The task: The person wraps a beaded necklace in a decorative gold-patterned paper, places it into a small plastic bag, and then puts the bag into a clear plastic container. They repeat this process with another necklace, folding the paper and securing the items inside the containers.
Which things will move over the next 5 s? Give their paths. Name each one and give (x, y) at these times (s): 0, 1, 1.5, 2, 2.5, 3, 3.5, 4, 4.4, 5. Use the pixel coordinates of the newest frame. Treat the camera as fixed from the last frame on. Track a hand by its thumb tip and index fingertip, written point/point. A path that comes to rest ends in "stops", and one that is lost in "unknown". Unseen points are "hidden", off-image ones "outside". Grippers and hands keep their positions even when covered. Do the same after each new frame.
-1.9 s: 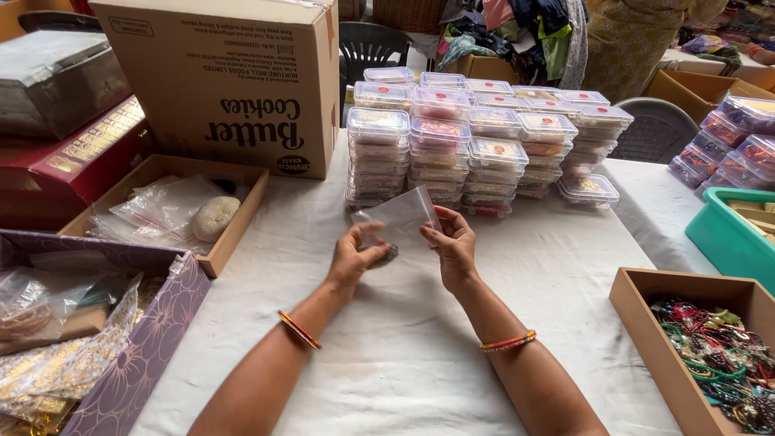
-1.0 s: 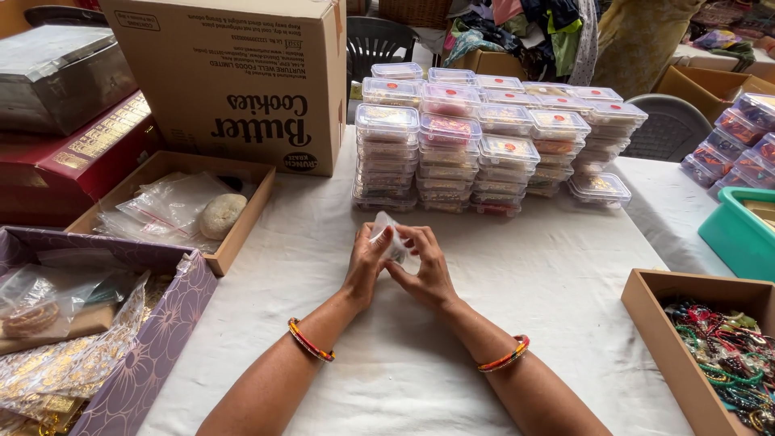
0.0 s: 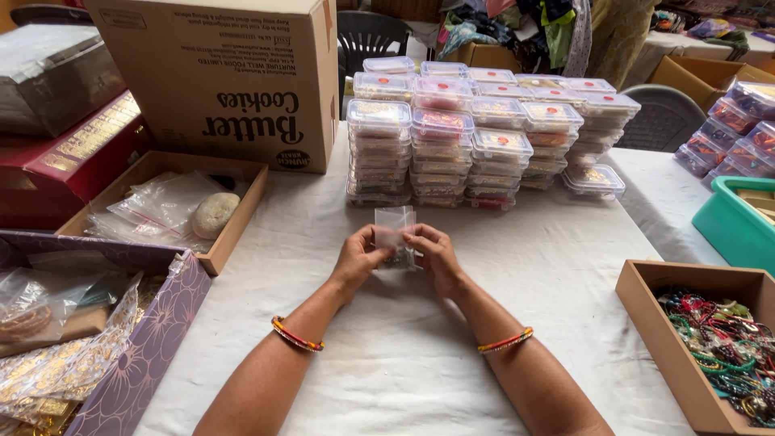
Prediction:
gold-patterned wrapping pouch: hidden hidden hidden hidden hidden hidden hidden (101, 351) (95, 338) (67, 286)
left hand: (393, 248)/(392, 239) (383, 240)/(390, 234) (369, 236)/(384, 228) (384, 241)/(386, 230) (386, 236)/(383, 236) (384, 238)/(381, 237) (364, 235)/(360, 222) (40, 399)/(62, 349) (30, 362)/(31, 354) outside
right hand: (409, 234)/(406, 236) (408, 247)/(405, 232) (407, 251)/(398, 230) (405, 239)/(403, 230) (405, 238)/(404, 226) (394, 243)/(393, 227) (405, 234)/(402, 227) stops

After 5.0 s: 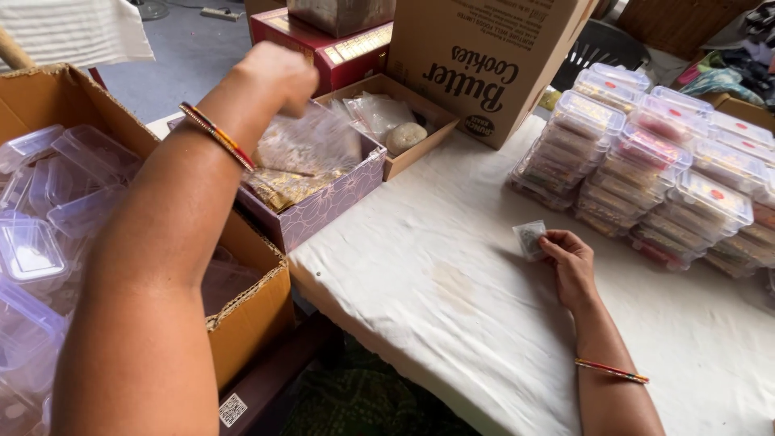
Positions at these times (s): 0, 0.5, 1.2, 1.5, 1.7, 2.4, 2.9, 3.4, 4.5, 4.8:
small clear zip bag with dark beads: (530, 240) (551, 244) (582, 250) (583, 252) (603, 243) (600, 248) (607, 252) (602, 253) (519, 248) hidden
gold-patterned wrapping pouch: (309, 139) (538, 200) (516, 250) (518, 227) (518, 226) (537, 244) (492, 265) (476, 211) (493, 209) (503, 209)
left hand: (293, 99)/(287, 98) (549, 155)/(570, 109) (495, 273)/(496, 265) (513, 224)/(503, 227) (517, 233)/(519, 227) (533, 220)/(530, 199) (496, 227)/(501, 221) (490, 256)/(494, 244) (509, 233)/(532, 224) (519, 245)/(543, 240)
right hand: (544, 239)/(543, 233) (588, 239)/(588, 237) (596, 248)/(596, 245) (601, 250)/(602, 246) (614, 248)/(616, 244) (617, 254)/(618, 250) (628, 254)/(625, 253) (621, 254)/(619, 253) (527, 262)/(525, 256) (530, 269)/(527, 261)

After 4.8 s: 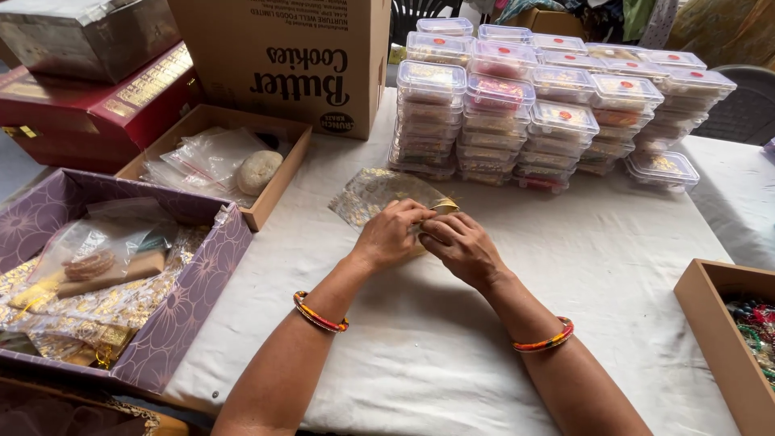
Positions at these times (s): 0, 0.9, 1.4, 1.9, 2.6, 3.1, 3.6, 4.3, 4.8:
gold-patterned wrapping pouch: (385, 197) (412, 200) (404, 224) (404, 230) (440, 247) (430, 245) (434, 240) (422, 225) (433, 238)
left hand: (414, 228)/(432, 213) (437, 245)/(438, 223) (438, 275)/(440, 266) (446, 297)/(448, 285) (399, 216)/(403, 215) (372, 222)/(385, 192) (381, 229)/(394, 223) (402, 236)/(397, 228) (395, 233)/(393, 229)
right hand: (432, 247)/(426, 241) (452, 234)/(447, 219) (447, 261)/(451, 253) (444, 269)/(446, 267) (432, 232)/(429, 216) (429, 258)/(424, 239) (471, 245)/(464, 238) (466, 235)/(453, 233) (483, 255)/(473, 233)

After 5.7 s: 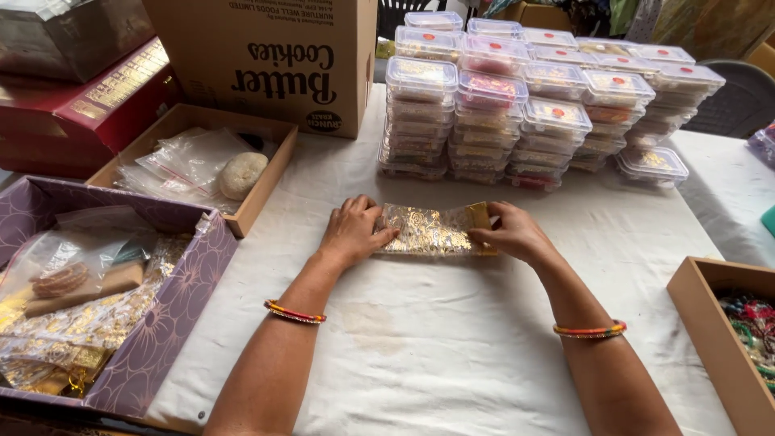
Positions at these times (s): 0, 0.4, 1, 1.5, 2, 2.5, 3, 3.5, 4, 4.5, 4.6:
gold-patterned wrapping pouch: (434, 231) (437, 216) (426, 233) (418, 232) (433, 224) (476, 201) (431, 201) (427, 207) (428, 220) (424, 248) (424, 247)
left hand: (399, 228)/(381, 217) (379, 221)/(383, 220) (378, 235)/(387, 231) (394, 226)/(393, 221) (387, 233)/(395, 207) (432, 242)/(447, 221) (417, 214)/(415, 185) (411, 212)/(413, 193) (407, 202)/(410, 215) (407, 243)/(390, 234) (408, 241)/(390, 235)
right hand: (471, 233)/(482, 212) (479, 220)/(478, 209) (459, 236)/(459, 226) (455, 233)/(463, 232) (469, 220)/(475, 203) (508, 183)/(510, 156) (428, 238)/(433, 234) (422, 250)/(417, 244) (435, 226)/(437, 220) (441, 232)/(445, 215) (441, 230)/(446, 214)

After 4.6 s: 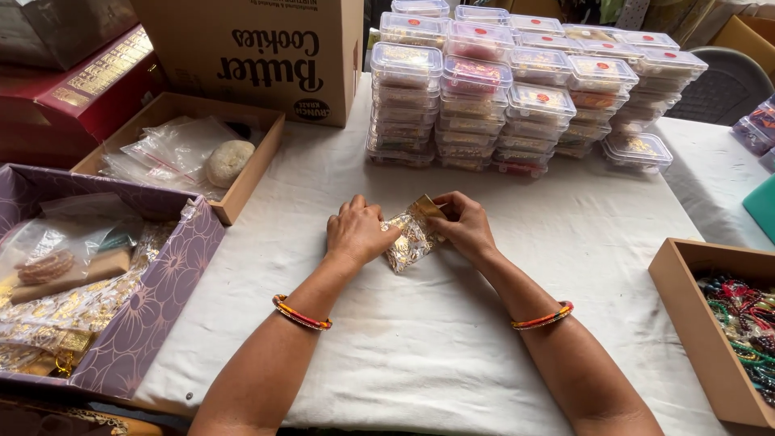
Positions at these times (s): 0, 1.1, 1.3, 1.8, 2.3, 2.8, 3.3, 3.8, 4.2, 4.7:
gold-patterned wrapping pouch: (412, 235) (420, 231) (410, 233) (389, 235) (398, 212) (403, 222) (405, 205) (401, 217) (407, 216) (412, 218)
left hand: (396, 229)/(378, 224) (407, 235)/(410, 226) (405, 229)/(401, 210) (392, 220)/(373, 217) (385, 208)/(371, 177) (386, 229)/(392, 214) (393, 211)/(391, 201) (400, 222)/(398, 204) (402, 219)/(400, 204) (401, 209)/(398, 206)
right hand: (429, 218)/(434, 202) (432, 211)/(439, 196) (415, 222)/(419, 204) (377, 264)/(386, 245) (408, 229)/(414, 211) (411, 232)/(413, 217) (420, 218)/(444, 179) (408, 224)/(412, 205) stops

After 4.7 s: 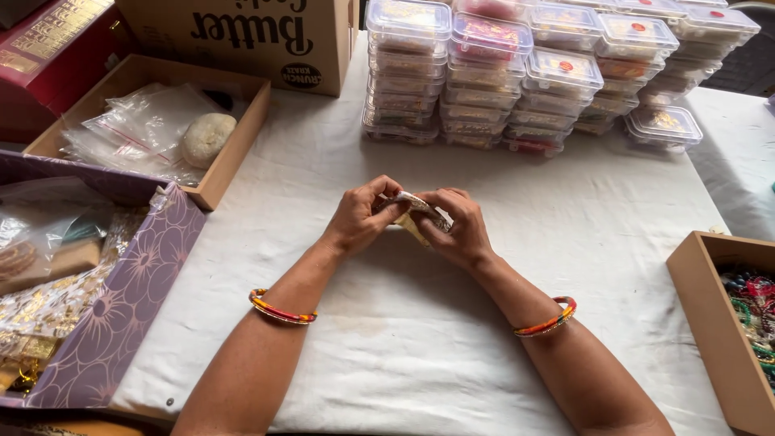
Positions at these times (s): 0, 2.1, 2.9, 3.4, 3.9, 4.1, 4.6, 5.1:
gold-patterned wrapping pouch: (418, 214) (445, 205) (507, 166) (478, 179) (472, 171) (467, 176) (456, 176) (447, 180)
clear plastic container with hinged lid: hidden outside (427, 217) (407, 221) outside outside outside outside
left hand: (405, 205)/(402, 201) outside (434, 225)/(421, 188) (362, 220)/(378, 188) outside outside outside outside
right hand: (417, 220)/(416, 201) (441, 214)/(441, 197) (497, 172)/(510, 165) (467, 183)/(482, 176) (466, 173)/(477, 166) (460, 176)/(471, 167) (450, 178)/(460, 165) (441, 181)/(452, 167)

